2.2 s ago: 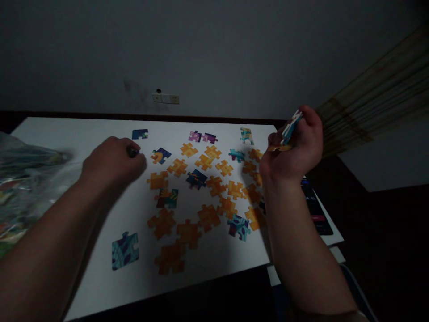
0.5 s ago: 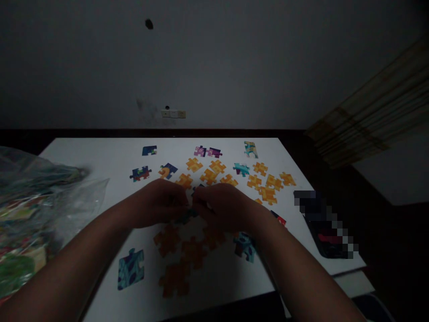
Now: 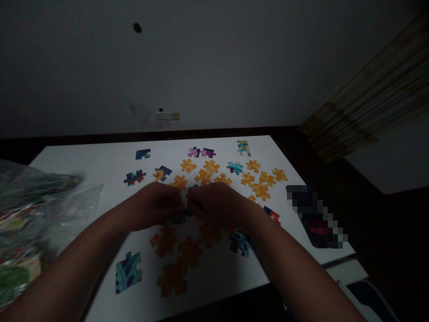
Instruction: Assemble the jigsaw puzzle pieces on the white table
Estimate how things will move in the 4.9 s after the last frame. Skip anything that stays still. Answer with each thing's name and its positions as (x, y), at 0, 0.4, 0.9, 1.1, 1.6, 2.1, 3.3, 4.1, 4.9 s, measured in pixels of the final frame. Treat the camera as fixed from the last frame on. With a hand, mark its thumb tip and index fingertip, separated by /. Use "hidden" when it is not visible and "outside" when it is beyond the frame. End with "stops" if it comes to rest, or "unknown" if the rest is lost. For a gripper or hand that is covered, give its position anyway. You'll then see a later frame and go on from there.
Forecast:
red and navy puzzle piece: (271, 215) (271, 215) (271, 215) (271, 215) (269, 215) (217, 186) (198, 191) (186, 190) (187, 181)
left hand: (183, 214)/(176, 214) (185, 208)/(178, 211) (185, 207)/(179, 208) (185, 207)/(181, 207) (189, 212)/(189, 208) (190, 210)/(183, 202) (187, 218)/(193, 209) (182, 187)/(176, 194) (189, 192)/(181, 209)
right hand: (192, 205)/(194, 209) (191, 201)/(196, 201) (178, 300)/(185, 292) (243, 261)/(238, 260) (273, 222)/(268, 205) (219, 175)/(222, 184) (198, 178)/(203, 188) (191, 187)/(194, 198) (194, 177)/(196, 186)

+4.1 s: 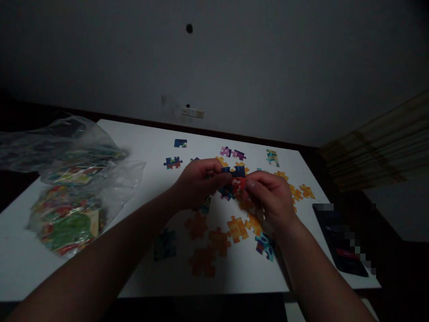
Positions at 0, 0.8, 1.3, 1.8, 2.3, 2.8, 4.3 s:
red and navy puzzle piece: (238, 181) (236, 173) (237, 171) (236, 176) (238, 179) (236, 172) (221, 212)
left hand: (236, 177)/(222, 183) (240, 183)/(225, 197) (241, 181)/(220, 202) (239, 183)/(223, 195) (237, 183)/(218, 198) (235, 180)/(221, 195) (204, 162)/(205, 153)
right hand: (244, 179)/(240, 190) (245, 171)/(239, 180) (243, 173)/(242, 184) (243, 175)/(242, 186) (263, 182)/(248, 176) (241, 176)/(238, 180) (239, 181)/(240, 188)

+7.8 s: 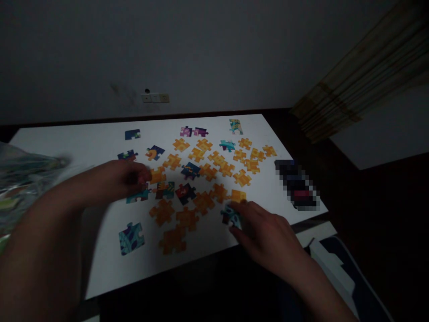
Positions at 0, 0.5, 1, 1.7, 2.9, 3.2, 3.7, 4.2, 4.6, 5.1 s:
teal patterned puzzle piece with a purple patch: (231, 216) (227, 216) (200, 182) (178, 160) (177, 167) (178, 168) (186, 172) (184, 168) (179, 162) (178, 158)
turquoise puzzle piece: (227, 145) (227, 145) (227, 145) (227, 145) (227, 145) (227, 145) (227, 145) (225, 145) (216, 143) (199, 144)
teal, blue and orange puzzle pieces: (139, 194) (138, 194) (143, 175) (160, 167) (169, 170) (170, 166) (175, 169) (174, 168) (167, 163) (165, 162)
left hand: (143, 185)/(142, 187) (140, 191)/(142, 188) (147, 171)/(155, 163) (176, 178)/(174, 158) (174, 161)/(176, 154) (178, 167)/(179, 155) (190, 175)/(191, 165) (191, 174)/(188, 162) (186, 169)/(181, 155) (184, 168)/(179, 154)
right hand: (237, 226)/(228, 210) (234, 222)/(224, 208) (210, 180)/(204, 174) (191, 152)/(193, 148) (182, 166)/(188, 158) (198, 154)/(195, 156) (196, 146)/(199, 141) (227, 151)/(222, 144) (218, 145)/(222, 131) (207, 140)/(209, 128)

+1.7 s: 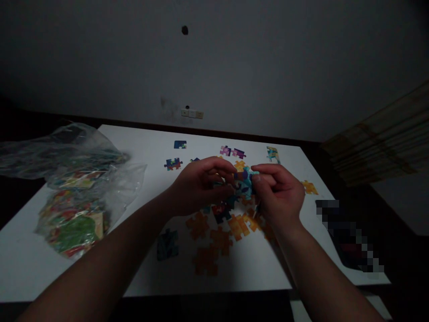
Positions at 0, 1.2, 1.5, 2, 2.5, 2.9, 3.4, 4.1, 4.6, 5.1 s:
teal patterned puzzle piece with a purple patch: (245, 181) (229, 184) (230, 185) (235, 190) (237, 186) (232, 180) (231, 176) (211, 161) (207, 156) (207, 157)
turquoise puzzle piece: (267, 171) (267, 171) (267, 171) (267, 171) (263, 170) (260, 168) (253, 167) (252, 196) (248, 207) (248, 207)
teal, blue and orange puzzle pieces: (221, 182) (217, 185) (218, 181) (222, 185) (222, 183) (216, 177) (215, 176) (197, 162) (193, 159) (193, 160)
left hand: (238, 196)/(235, 177) (226, 177)/(225, 171) (229, 184)/(227, 172) (238, 194)/(236, 184) (240, 194)/(234, 181) (235, 187)/(227, 172) (233, 186)/(226, 171) (218, 166)/(204, 156) (214, 162)/(199, 154) (212, 162)/(200, 154)
right hand: (250, 174)/(249, 170) (229, 183)/(232, 176) (246, 175)/(241, 176) (244, 167)/(245, 163) (264, 176)/(259, 169) (262, 170)/(266, 156) (262, 165)/(261, 153) (254, 191)/(248, 193) (253, 176)/(246, 175) (240, 156)/(236, 149)

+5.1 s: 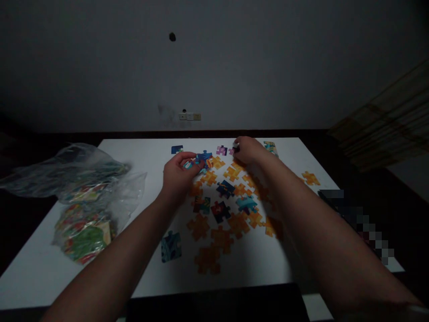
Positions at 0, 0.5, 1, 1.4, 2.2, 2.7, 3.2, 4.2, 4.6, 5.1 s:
dark blue puzzle piece with red and teal marks: (171, 169) (171, 169) (171, 169) (171, 169) (171, 169) (171, 169) (171, 169) (171, 169) (172, 168) (202, 168)
teal patterned puzzle piece with a purple patch: (202, 160) (203, 159) (204, 160) (207, 161) (189, 154) (193, 154) (213, 168) (231, 158) (231, 160) (218, 164)
purple puzzle piece: (235, 149) (240, 149) (236, 157) (238, 160) (229, 193) stops
pink puzzle piece: (222, 150) (222, 150) (222, 150) (222, 150) (221, 149) (236, 157) (227, 184) (227, 188) stops
teal, blue and orange puzzle pieces: (188, 165) (190, 166) (190, 166) (193, 167) (177, 159) (181, 159) (199, 171) (219, 163) (218, 164) (209, 168)
left hand: (206, 164)/(195, 158) (206, 164)/(197, 158) (208, 165)/(197, 159) (210, 166)/(200, 160) (193, 156)/(183, 152) (197, 158)/(187, 154) (215, 172)/(207, 167) (176, 173)/(173, 172) (179, 172)/(179, 167) (214, 174)/(214, 165)
right hand: (237, 155)/(233, 148) (248, 144)/(249, 142) (244, 151)/(244, 150) (244, 154)/(246, 153) (220, 153)/(217, 146) (237, 147)/(238, 146) (231, 176)/(228, 178) (225, 161)/(225, 155) (224, 162)/(225, 155) (214, 169)/(213, 158)

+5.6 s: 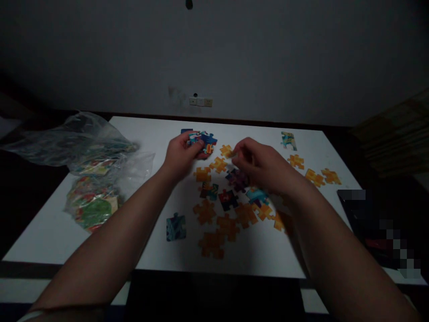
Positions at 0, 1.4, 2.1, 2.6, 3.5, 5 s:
teal patterned puzzle piece with a purple patch: (206, 140) (204, 140) (204, 141) (208, 144) (210, 150) (241, 157)
turquoise puzzle piece: (257, 195) (257, 195) (255, 197) (282, 198) (278, 198) hidden
pink puzzle piece: (236, 177) (236, 177) (236, 177) (236, 177) (266, 162) hidden
teal, blue and orange puzzle pieces: (194, 139) (193, 135) (193, 137) (197, 139) (199, 147) (229, 160)
yellow puzzle piece: (246, 215) (246, 215) (251, 220) (258, 226) stops
left hand: (208, 142)/(203, 138) (206, 141)/(200, 134) (206, 142)/(200, 136) (209, 147)/(204, 141) (212, 151)/(209, 146) (226, 155)/(217, 151)
right hand: (233, 162)/(231, 158) (295, 237)/(281, 214) (259, 205)/(257, 197) (288, 202)/(282, 196) (265, 165)/(259, 160) (239, 161)/(240, 158)

